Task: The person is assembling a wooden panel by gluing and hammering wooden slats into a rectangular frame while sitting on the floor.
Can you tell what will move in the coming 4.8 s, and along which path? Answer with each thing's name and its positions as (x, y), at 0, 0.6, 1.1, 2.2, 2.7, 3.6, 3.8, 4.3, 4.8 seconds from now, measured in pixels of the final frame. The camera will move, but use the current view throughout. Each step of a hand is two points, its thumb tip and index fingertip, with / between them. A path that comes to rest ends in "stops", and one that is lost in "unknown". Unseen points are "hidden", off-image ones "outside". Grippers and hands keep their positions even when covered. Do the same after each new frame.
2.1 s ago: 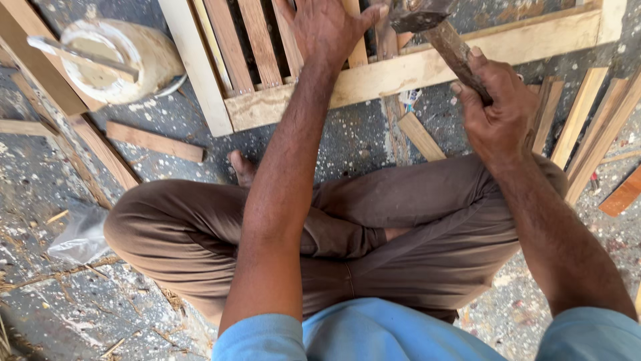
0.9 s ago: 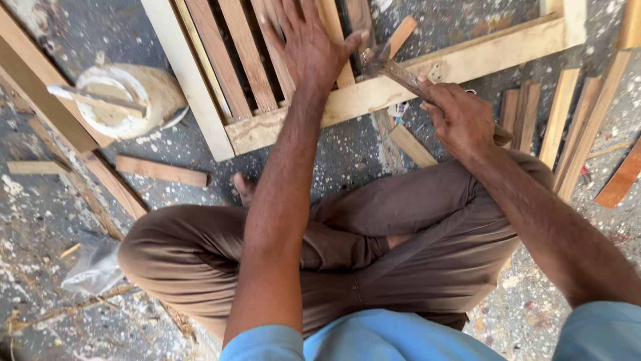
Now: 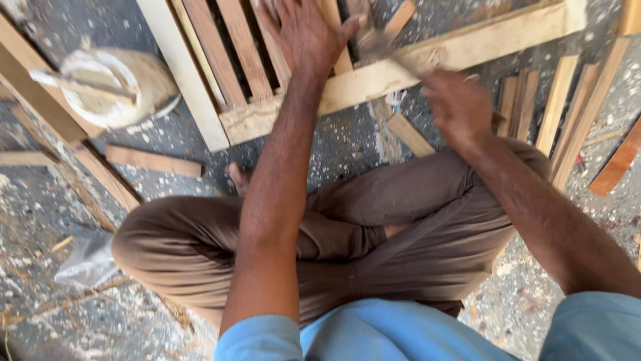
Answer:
hammer with dark wooden handle: (419, 74) (424, 74) (437, 62) (577, 47) (568, 46) (547, 44) (539, 41) (464, 53) (450, 60)
left hand: (356, 22)/outside (358, 32)/outside (364, 19)/outside (471, 109)/(472, 105) (377, 50)/(381, 54) (376, 54)/(375, 51) (374, 54)/(374, 50) (374, 55)/(373, 51) (373, 56)/(361, 34)
right hand: (434, 94)/(427, 77) (432, 96)/(435, 84) (441, 76)/(444, 55) (564, 22)/(561, 41) (550, 32)/(554, 35) (528, 36)/(539, 28) (520, 39)/(543, 21) (462, 72)/(473, 50) (444, 80)/(451, 53)

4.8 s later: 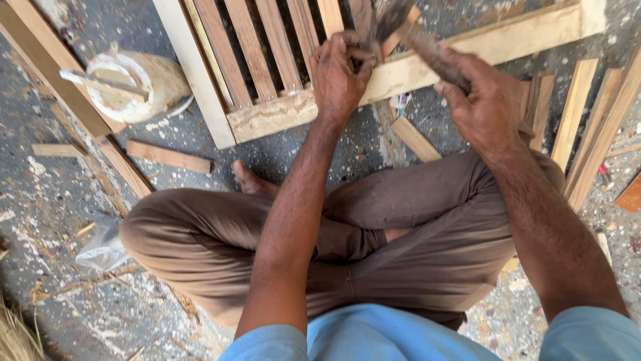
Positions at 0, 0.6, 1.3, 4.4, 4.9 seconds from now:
hammer with dark wooden handle: (441, 62) (433, 76) (384, 64) (355, 99) (351, 98)
left hand: (370, 57)/(356, 35) (374, 56)/(362, 33) (369, 12)/outside unknown
right hand: (434, 82)/(441, 55) (442, 84)/(447, 49) (440, 79)/(441, 47) (446, 85)/(439, 66) (452, 84)/(440, 68)

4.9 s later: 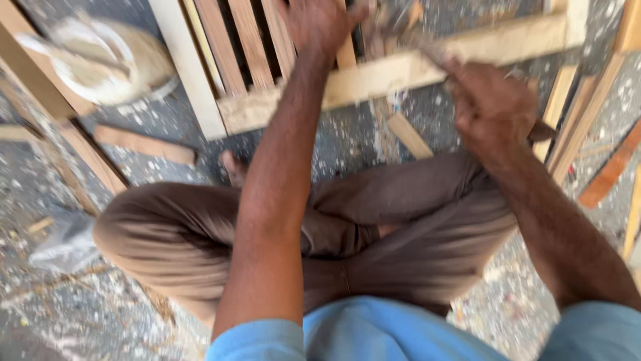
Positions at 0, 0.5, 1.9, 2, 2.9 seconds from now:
hammer with dark wooden handle: (446, 62) (460, 77) outside stops
small orange-brown wooden spacer block: (414, 14) (414, 14) (390, 23) outside outside
right hand: (453, 81)/(443, 64) (449, 83)/(439, 57) (409, 5)/(403, 5) outside outside

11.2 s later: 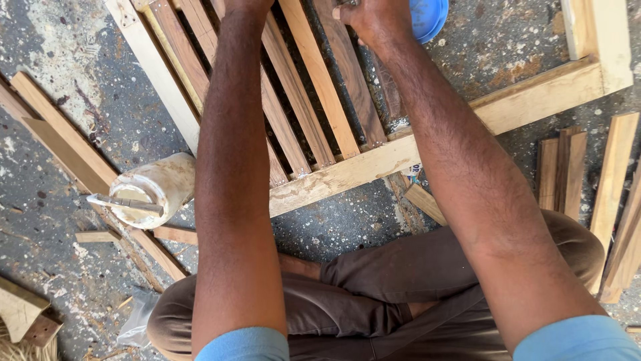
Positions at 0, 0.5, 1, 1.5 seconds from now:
hammer with dark wooden handle: (386, 70) (396, 65) (453, 72) outside
left hand: (304, 3)/outside (334, 2)/outside outside outside
right hand: (339, 11)/(350, 0) (353, 6)/outside (409, 9)/outside outside

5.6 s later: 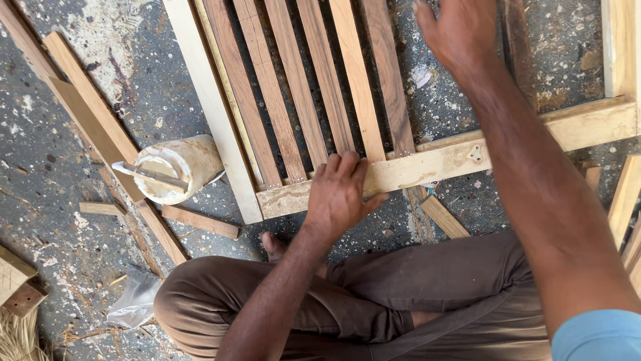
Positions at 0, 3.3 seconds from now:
hammer with dark wooden handle: (517, 42) (619, 142)
left hand: (381, 194)/(361, 159) (528, 209)/(534, 202)
right hand: (433, 16)/(441, 1) (591, 107)/(606, 92)

